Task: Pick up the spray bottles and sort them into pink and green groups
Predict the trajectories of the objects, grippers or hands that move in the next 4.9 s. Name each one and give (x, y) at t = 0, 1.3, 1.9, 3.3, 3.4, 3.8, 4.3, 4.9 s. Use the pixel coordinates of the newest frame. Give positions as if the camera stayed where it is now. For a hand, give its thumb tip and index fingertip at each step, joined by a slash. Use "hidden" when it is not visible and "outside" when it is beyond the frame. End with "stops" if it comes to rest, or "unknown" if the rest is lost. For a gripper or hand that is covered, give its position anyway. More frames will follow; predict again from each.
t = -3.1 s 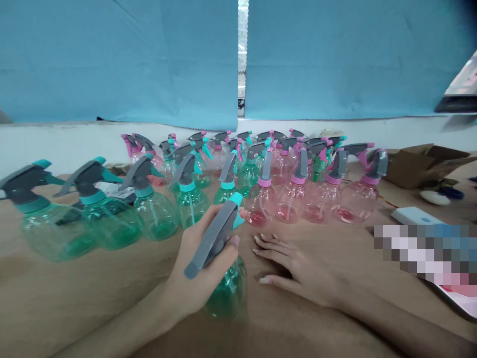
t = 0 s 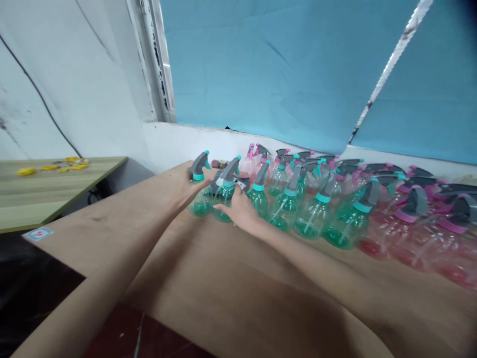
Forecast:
green spray bottle with gray trigger head: (200, 192) (211, 185) stops
green spray bottle with gray trigger head: (225, 196) (365, 267) (387, 260) (388, 256) (389, 256) (387, 255) (388, 257) (394, 259)
left hand: (212, 177)/(202, 165) (387, 243)/(395, 225) (398, 237)/(407, 226) (406, 235)/(404, 225) (406, 235)/(404, 225) (403, 235)/(403, 227) (398, 236)/(404, 218) (404, 241)/(412, 238)
right hand: (216, 205)/(233, 185) (374, 303)/(366, 254) (402, 306)/(374, 258) (407, 302)/(379, 261) (407, 301)/(379, 261) (406, 303)/(381, 260) (406, 308)/(380, 260) (407, 309)/(381, 261)

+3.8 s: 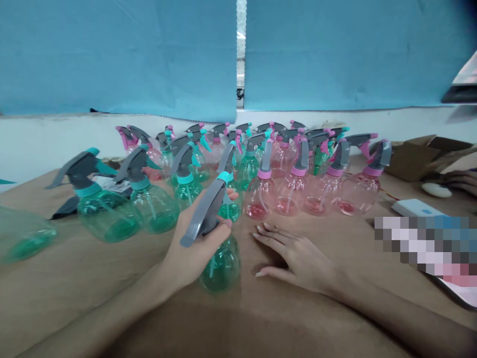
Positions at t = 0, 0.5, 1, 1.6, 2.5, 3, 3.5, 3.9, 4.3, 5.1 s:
left hand: (228, 219)/(234, 207) (226, 221)/(235, 196) (224, 228)/(230, 222) (230, 225)/(240, 199) (229, 224)/(236, 211) (227, 226)/(235, 212) (227, 227)/(235, 217) (227, 227)/(236, 213) (229, 224)/(237, 203) (229, 224)/(238, 204)

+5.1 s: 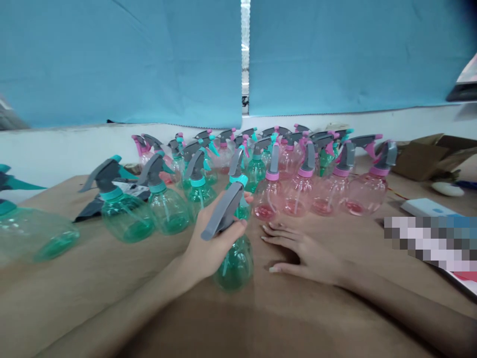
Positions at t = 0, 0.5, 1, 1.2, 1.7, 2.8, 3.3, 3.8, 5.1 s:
left hand: (243, 221)/(250, 202) (244, 221)/(250, 202) (242, 219)/(249, 203) (242, 220)/(249, 204) (240, 224)/(245, 220) (240, 219)/(246, 198) (241, 217)/(247, 200) (242, 218)/(246, 201) (238, 219)/(245, 209)

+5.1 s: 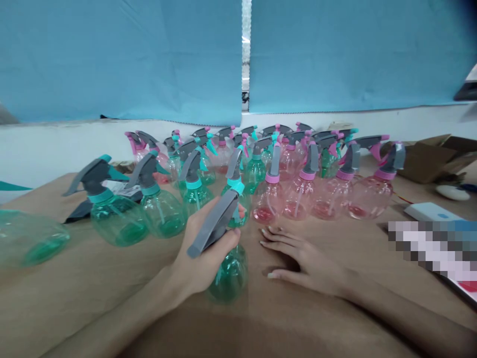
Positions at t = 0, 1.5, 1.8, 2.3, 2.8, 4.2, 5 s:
green spray bottle with gray trigger head: (225, 259) (220, 260) (152, 282) (43, 262) (65, 239) (67, 222) (67, 222)
green spray bottle with gray trigger head: (115, 211) (115, 211) (115, 211) (115, 211) (112, 226) (179, 297) (232, 258)
left hand: (236, 227)/(243, 217) (226, 275)/(219, 238) (144, 305)/(142, 262) (12, 274)/(22, 255) (40, 243)/(38, 227) (190, 253)/(193, 228) (241, 226)/(248, 218)
right hand: (274, 279)/(261, 242) (249, 312)/(239, 252) (176, 318)/(183, 258) (79, 244)/(105, 204) (80, 234)/(108, 200) (134, 348)/(179, 264) (279, 293)/(263, 241)

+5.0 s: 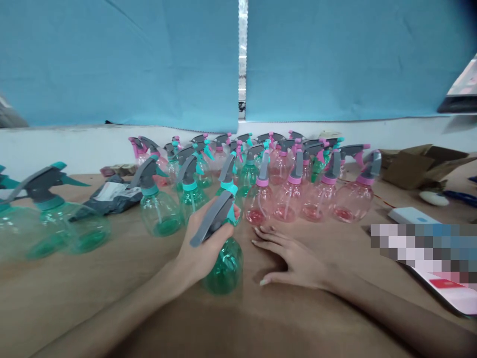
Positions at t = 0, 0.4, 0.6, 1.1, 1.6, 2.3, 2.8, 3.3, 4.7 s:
left hand: (229, 224)/(236, 217) (232, 222)/(240, 207) (233, 223)/(240, 204) (234, 222)/(241, 200) (234, 223)/(240, 206) (234, 223)/(240, 203) (235, 222)/(238, 212) unknown
right hand: (265, 288)/(253, 241) (267, 288)/(253, 240) (268, 287)/(254, 240) (270, 280)/(257, 240) stops

